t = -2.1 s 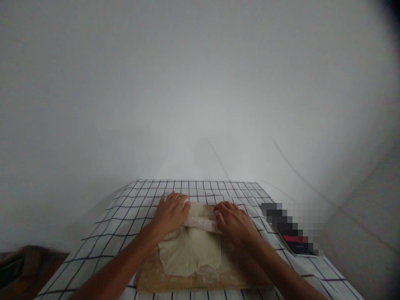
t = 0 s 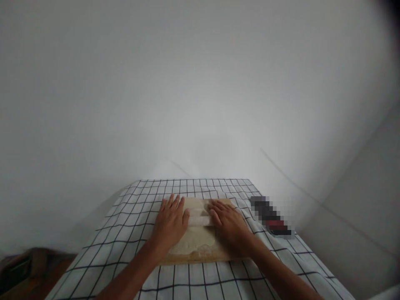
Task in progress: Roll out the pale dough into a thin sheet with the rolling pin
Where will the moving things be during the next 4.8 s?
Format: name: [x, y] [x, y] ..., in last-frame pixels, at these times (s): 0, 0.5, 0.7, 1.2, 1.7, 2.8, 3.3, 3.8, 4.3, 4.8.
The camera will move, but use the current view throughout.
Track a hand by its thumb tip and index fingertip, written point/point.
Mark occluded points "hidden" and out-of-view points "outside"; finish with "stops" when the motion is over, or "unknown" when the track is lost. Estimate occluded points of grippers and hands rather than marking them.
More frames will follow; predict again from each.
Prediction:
wooden rolling pin: [198, 221] [198, 216] [198, 210] [200, 228] [199, 217] [199, 224] [203, 211] [200, 223] [212, 251] [196, 216]
left hand: [187, 211]/[184, 201] [186, 204]/[187, 198] [185, 201]/[187, 197] [189, 222]/[189, 207] [188, 206]/[187, 195] [188, 218]/[188, 204] [194, 194]/[193, 190] [192, 216]/[187, 203] [191, 239]/[192, 248] [190, 216]/[189, 207]
right hand: [212, 213]/[207, 207] [209, 201]/[207, 200] [207, 193]/[205, 194] [213, 224]/[209, 216] [211, 204]/[208, 201] [212, 219]/[210, 210] [211, 195]/[212, 200] [208, 226]/[208, 210] [223, 211]/[227, 224] [198, 193]/[202, 197]

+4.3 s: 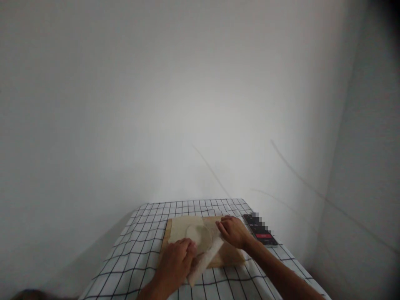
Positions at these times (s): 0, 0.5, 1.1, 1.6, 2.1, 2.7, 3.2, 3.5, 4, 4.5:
wooden rolling pin: [209, 254] [197, 231] [200, 230] [201, 230] [201, 231] [205, 232] [199, 229] [207, 235] [209, 240] [199, 229]
left hand: [192, 242]/[194, 251] [192, 229]/[191, 223] [200, 230]/[191, 219] [194, 230]/[194, 223] [195, 225]/[189, 218] [202, 232]/[197, 221] [192, 226]/[194, 220] [208, 236]/[201, 222] [207, 245]/[206, 228] unknown
right hand: [217, 222]/[222, 235] [198, 210]/[202, 214] [207, 214]/[201, 215] [205, 213]/[203, 216] [206, 215]/[202, 216] [211, 216]/[208, 215] [203, 211]/[200, 213] [218, 223]/[214, 218] [219, 230]/[215, 223] [201, 208]/[203, 211]

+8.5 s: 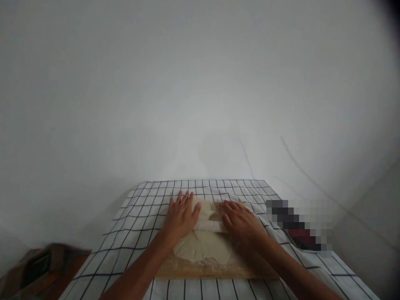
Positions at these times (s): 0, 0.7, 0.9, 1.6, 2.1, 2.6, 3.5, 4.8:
wooden rolling pin: [208, 226] [207, 249] [206, 239] [205, 223] [201, 251] [202, 227] [202, 249] [207, 265]
left hand: [198, 206]/[193, 195] [193, 243]/[193, 219] [194, 232]/[193, 214] [193, 203]/[192, 193] [185, 249]/[189, 223] [191, 214]/[190, 203] [186, 251]/[188, 225] [192, 299]/[198, 264]
right hand: [223, 214]/[218, 208] [225, 249]/[220, 227] [222, 233]/[217, 218] [218, 206]/[216, 203] [218, 256]/[217, 231] [212, 206]/[212, 197] [217, 250]/[218, 225] [229, 278]/[222, 245]

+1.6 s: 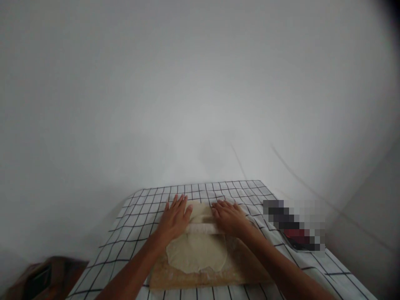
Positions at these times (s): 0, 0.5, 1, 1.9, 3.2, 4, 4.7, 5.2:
wooden rolling pin: [201, 228] [196, 259] [198, 234] [197, 257] [201, 275] [202, 231] [198, 240] [195, 251]
left hand: [189, 209]/[188, 198] [179, 259]/[183, 232] [186, 221]/[186, 209] [181, 261]/[181, 235] outside/[190, 275] [190, 214]/[192, 203] [185, 224]/[188, 210] [179, 239]/[183, 221]
right hand: [214, 211]/[212, 207] [213, 264]/[212, 237] [206, 212]/[207, 202] [212, 258]/[213, 231] [223, 286]/[216, 252] [213, 215]/[213, 208] [211, 236]/[212, 218] [210, 259]/[209, 234]

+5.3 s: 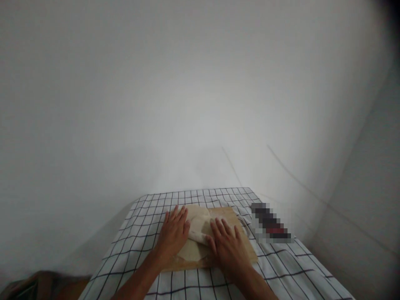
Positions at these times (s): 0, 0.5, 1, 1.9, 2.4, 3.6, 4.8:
wooden rolling pin: [198, 237] [205, 228] [196, 241] [210, 226] [206, 227] [204, 224] [202, 220]
left hand: [188, 222]/[189, 211] [202, 208]/[204, 200] [185, 234]/[190, 218] [211, 205]/[211, 199] [204, 208]/[204, 201] [201, 204]/[201, 196] [196, 204]/[196, 198]
right hand: [210, 237]/[211, 223] [217, 226]/[213, 217] [205, 243]/[206, 230] [221, 225]/[216, 218] [216, 225]/[213, 217] [215, 213]/[214, 206] [208, 206]/[210, 201]

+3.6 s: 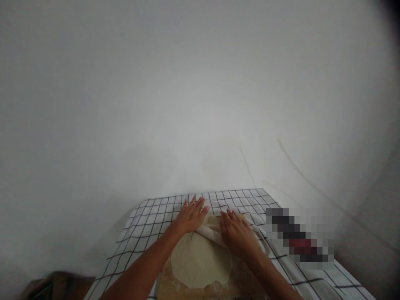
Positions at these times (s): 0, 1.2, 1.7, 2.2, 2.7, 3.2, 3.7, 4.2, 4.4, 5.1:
wooden rolling pin: [211, 234] [208, 230] [206, 240] [201, 265] [251, 219] [258, 221] [259, 222] [260, 224] [262, 225] [235, 223]
pale dough sheet: [202, 253] [202, 253] [202, 253] [202, 253] [202, 253] [204, 251] [196, 252] [200, 256] [200, 253] [190, 253]
left hand: [206, 210]/[207, 201] [200, 211]/[200, 203] [195, 228]/[196, 214] outside/[193, 296] [207, 231]/[210, 228] [228, 226]/[221, 229] [206, 223]/[199, 228] [212, 231]/[205, 235] [210, 229]/[206, 227] [200, 215]/[191, 226]
right hand: [223, 223]/[222, 213] [214, 214]/[216, 207] [219, 228]/[218, 216] [223, 275]/[214, 265] [271, 248]/[255, 242] [277, 243]/[258, 239] stops

